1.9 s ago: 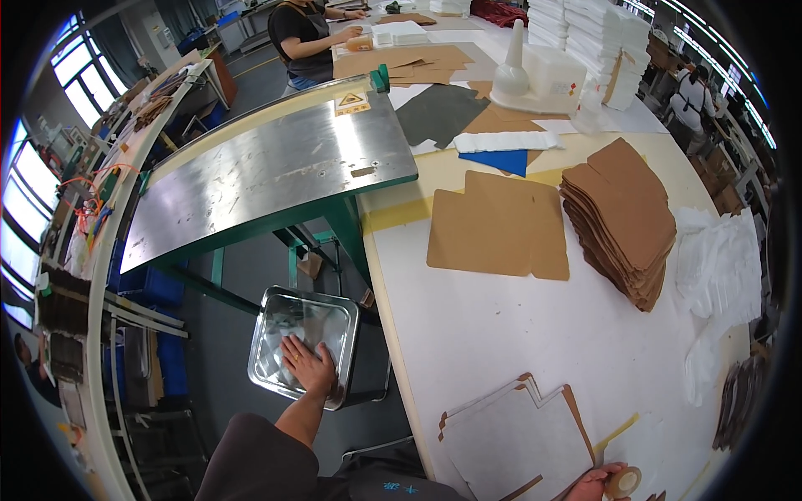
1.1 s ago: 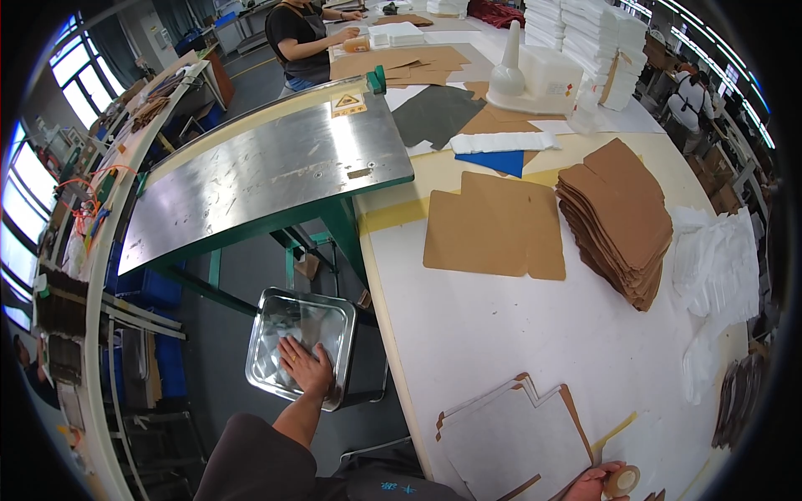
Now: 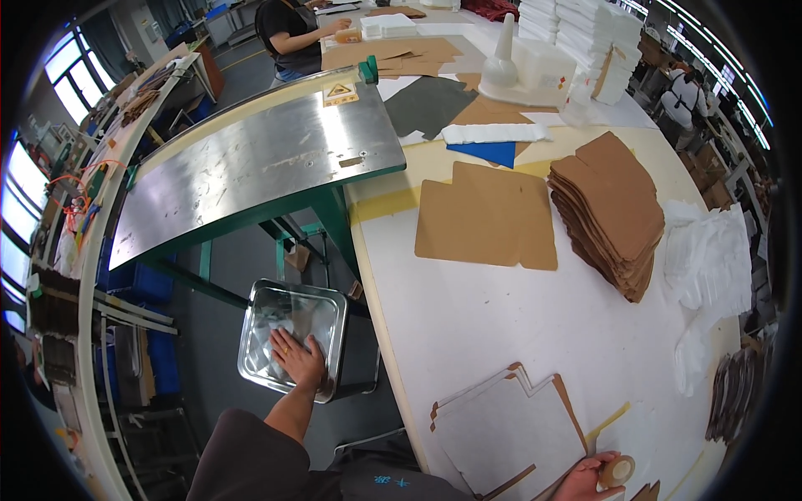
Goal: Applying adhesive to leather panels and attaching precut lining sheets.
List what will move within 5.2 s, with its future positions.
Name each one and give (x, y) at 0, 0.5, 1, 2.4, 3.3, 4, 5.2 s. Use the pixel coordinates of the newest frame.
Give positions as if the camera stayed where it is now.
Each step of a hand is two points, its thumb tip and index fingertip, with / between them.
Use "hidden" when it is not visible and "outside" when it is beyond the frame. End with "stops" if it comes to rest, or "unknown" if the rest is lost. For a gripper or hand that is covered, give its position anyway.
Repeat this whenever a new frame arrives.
right hand: (623, 494)/(626, 459) (622, 492)/(625, 460) (621, 493)/(624, 462) (623, 476)/(623, 448) stops

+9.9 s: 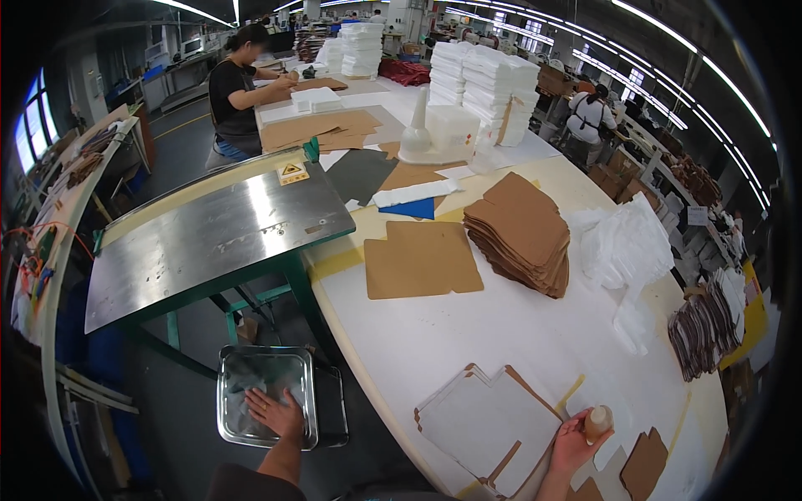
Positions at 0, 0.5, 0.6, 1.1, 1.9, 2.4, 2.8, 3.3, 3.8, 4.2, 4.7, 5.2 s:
squeeze bottle of amber glue: (597, 423) (599, 425) (601, 425) (599, 413) outside outside outside outside outside outside stops

